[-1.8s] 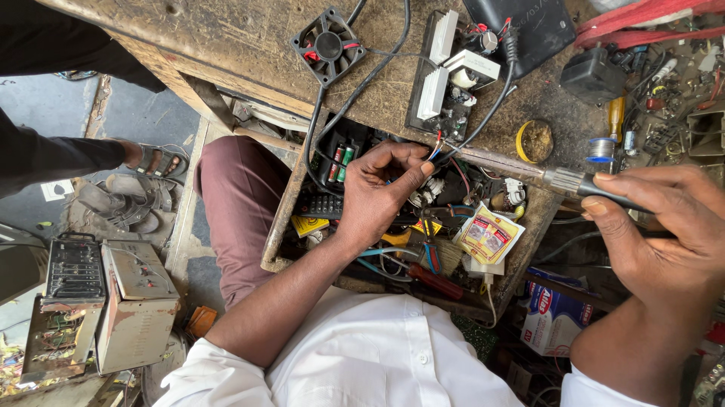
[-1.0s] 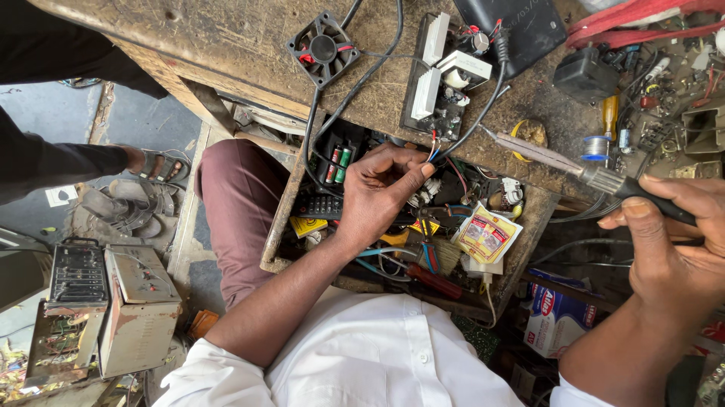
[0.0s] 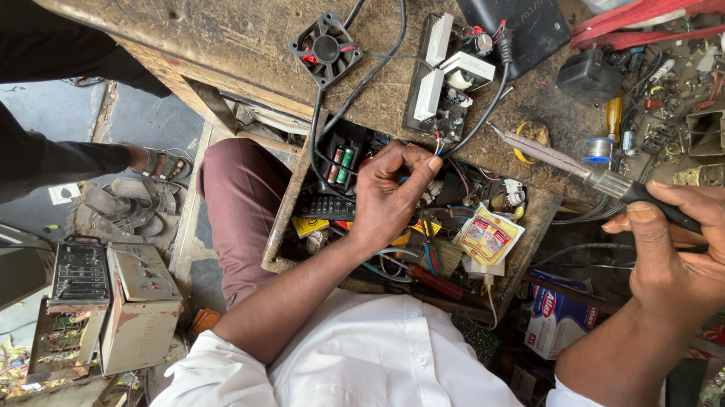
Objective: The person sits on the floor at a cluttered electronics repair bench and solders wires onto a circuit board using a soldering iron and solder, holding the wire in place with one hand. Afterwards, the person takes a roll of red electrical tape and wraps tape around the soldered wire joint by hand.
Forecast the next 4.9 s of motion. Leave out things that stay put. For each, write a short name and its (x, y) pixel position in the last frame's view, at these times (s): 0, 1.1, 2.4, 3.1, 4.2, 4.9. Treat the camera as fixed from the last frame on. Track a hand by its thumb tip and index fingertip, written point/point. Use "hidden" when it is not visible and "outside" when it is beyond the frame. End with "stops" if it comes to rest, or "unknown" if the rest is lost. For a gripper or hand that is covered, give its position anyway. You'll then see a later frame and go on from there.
soldering iron with black handle: (609, 183) (563, 183) (557, 182) (552, 183) (548, 185) (547, 187)
right hand: (641, 211)/(656, 202) (593, 194)/(606, 191) (583, 191)/(597, 186) (577, 190)/(587, 188) (576, 196)/(584, 188) (578, 198)/(585, 187)

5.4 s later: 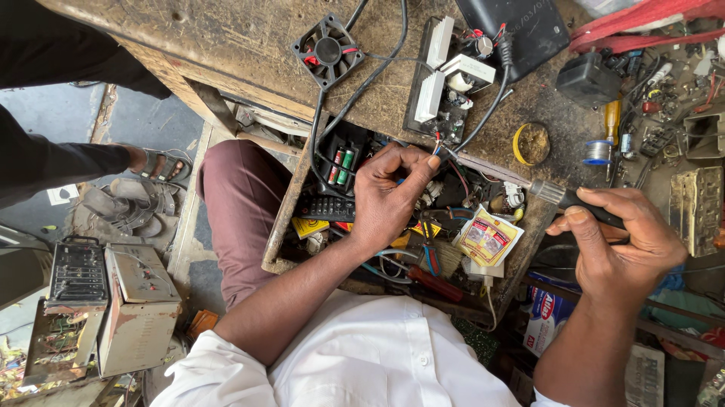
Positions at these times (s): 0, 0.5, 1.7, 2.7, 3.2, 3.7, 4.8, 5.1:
soldering iron with black handle: (547, 191) (556, 200) (691, 236) outside hidden hidden hidden hidden
black cable with blue and white wire ends: (464, 142) (464, 144) (470, 140) (450, 175) (460, 183) (487, 185) stops
left hand: (432, 163)/(429, 170) (432, 165)/(429, 173) (437, 163)/(434, 169) (421, 178)/(419, 178) (421, 184)/(422, 189) (381, 177)/(408, 180) (397, 266)/(396, 241) (394, 255)/(399, 231)
right hand: (575, 203)/(581, 198) (583, 209)/(588, 203) (693, 282)/(680, 279) outside unknown

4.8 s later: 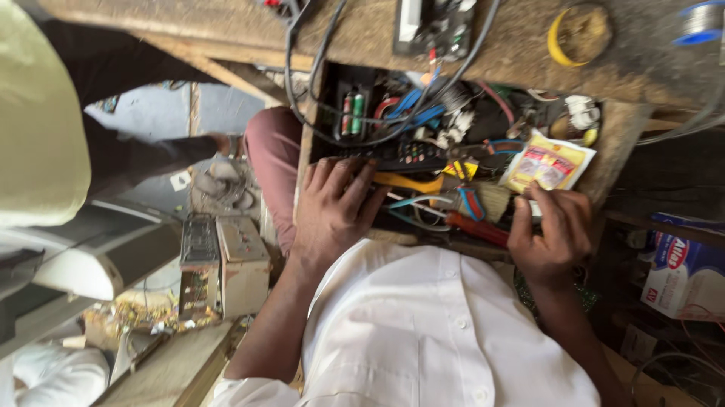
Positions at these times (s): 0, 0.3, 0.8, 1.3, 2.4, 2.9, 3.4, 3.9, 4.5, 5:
roll of red electrical tape: (386, 110) (386, 110) (386, 110) (386, 110) (386, 110) (386, 110) (386, 110) (386, 110) (386, 110) (408, 144)
left hand: (382, 191)/(371, 161) (379, 180)/(379, 152) (386, 190)/(373, 145) (374, 195)/(358, 148) (373, 178)/(362, 144) (430, 109)/(415, 102) (441, 83)/(434, 79) (436, 96)/(420, 78) (359, 143)/(351, 115) (358, 144)/(349, 125)
right hand: (524, 195)/(532, 183) (524, 193)/(532, 180) (455, 184)/(455, 171) (392, 140)/(385, 107) (393, 153)/(400, 134) (389, 156)/(421, 104) (390, 150)/(406, 116) (392, 151)/(408, 111) (401, 142)/(407, 133) (413, 175)/(409, 156)

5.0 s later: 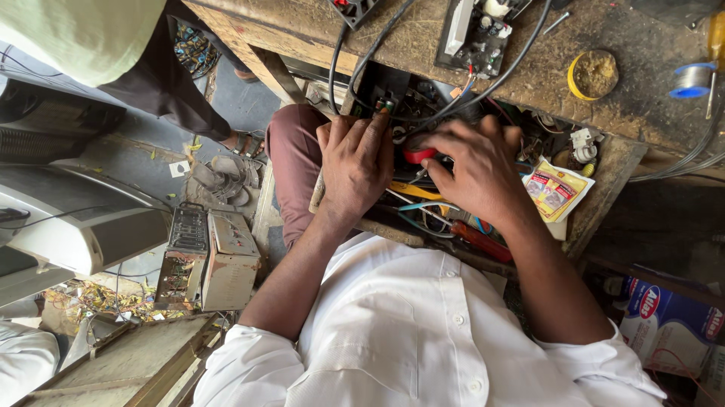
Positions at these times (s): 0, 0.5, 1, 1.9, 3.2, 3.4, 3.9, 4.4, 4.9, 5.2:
roll of red electrical tape: (420, 150) (447, 168) (471, 182) (488, 187) (484, 198) (481, 192) (474, 207) (473, 211) (463, 217) (464, 235)
left hand: (387, 131)/(384, 112) (396, 139)/(389, 118) (468, 215)/(470, 170) (483, 220)/(487, 194) (477, 221)/(492, 199) (475, 215)/(488, 192) (480, 231)/(480, 208) (475, 228)/(471, 226) (473, 235)/(467, 216) (480, 231)/(477, 217)
right hand: (429, 169)/(429, 151) (465, 184)/(467, 174) (487, 199)/(496, 158) (510, 202)/(551, 175) (514, 209)/(528, 186) (497, 218)/(538, 191) (506, 209)/(532, 194) (511, 214)/(527, 194) (491, 215)/(515, 191) (488, 220)/(506, 203)

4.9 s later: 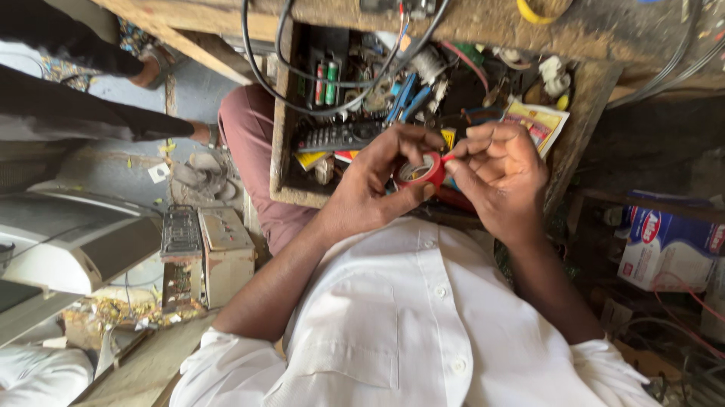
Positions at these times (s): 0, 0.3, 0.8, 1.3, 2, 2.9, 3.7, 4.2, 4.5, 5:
roll of red electrical tape: (419, 171) (424, 190) (413, 192) (418, 200) (405, 195) (417, 148) (423, 176) (425, 178) stops
wire cutters with blue and red handles: (451, 120) (451, 120) (451, 120) (451, 120) (451, 120) (413, 245) (471, 180) (472, 182) (468, 184) (468, 185)
left hand: (429, 189)/(419, 169) (438, 184)/(432, 168) (425, 180)/(421, 146) (430, 195)/(430, 144) (418, 185)/(428, 172) (426, 148)/(423, 124) (427, 183)/(444, 149) (427, 187)/(447, 152) (429, 188)/(450, 156) (428, 192)/(446, 164)
right hand: (452, 164)/(473, 132) (449, 169)/(464, 147) (452, 174)/(462, 147) (444, 182)/(464, 170) (452, 178)/(468, 153) (424, 238)/(440, 234) (467, 187)/(476, 151) (468, 189)/(474, 162) (461, 193)/(466, 166) (462, 193)/(468, 171)

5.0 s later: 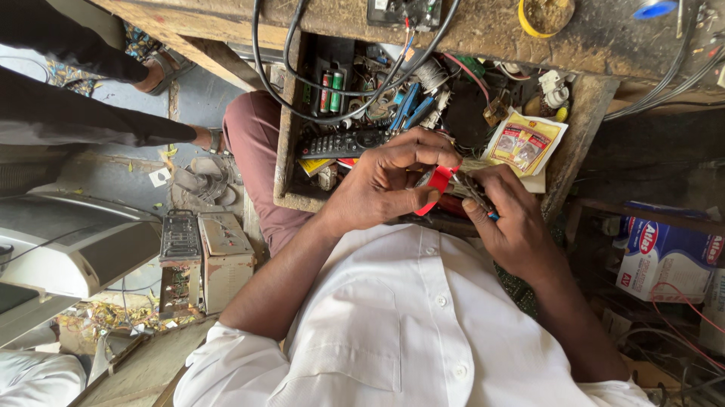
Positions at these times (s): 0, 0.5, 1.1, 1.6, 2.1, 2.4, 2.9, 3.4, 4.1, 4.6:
roll of red electrical tape: (431, 189) (415, 183) (429, 203) (432, 203) (428, 206) (427, 202) (421, 224) (418, 214) (424, 199) (439, 167)
wire cutters with blue and red handles: (472, 192) (487, 192) (475, 148) (475, 148) (475, 148) (475, 148) (475, 148) (475, 148) (475, 148) hidden
small piece of red tape: hidden hidden hidden hidden (458, 180) (463, 171) (596, 111) (618, 66) (617, 79) (617, 79)
left hand: (434, 199)/(452, 171) (421, 185)/(440, 154) (437, 206)/(460, 182) (441, 207)/(457, 169) (439, 208)/(448, 151) (440, 203)/(449, 146) (429, 228)/(442, 162) (422, 221)/(436, 148) (436, 219)/(433, 119) (438, 196)/(424, 123)
right hand: (466, 200)/(472, 179) (476, 198)/(483, 166) (461, 186)/(473, 156) (460, 185)/(480, 165) (463, 185)/(488, 169) (467, 173)/(491, 161) (604, 120)/(627, 100) (625, 91)/(626, 70) (449, 201)/(463, 163) (468, 173)/(489, 171)

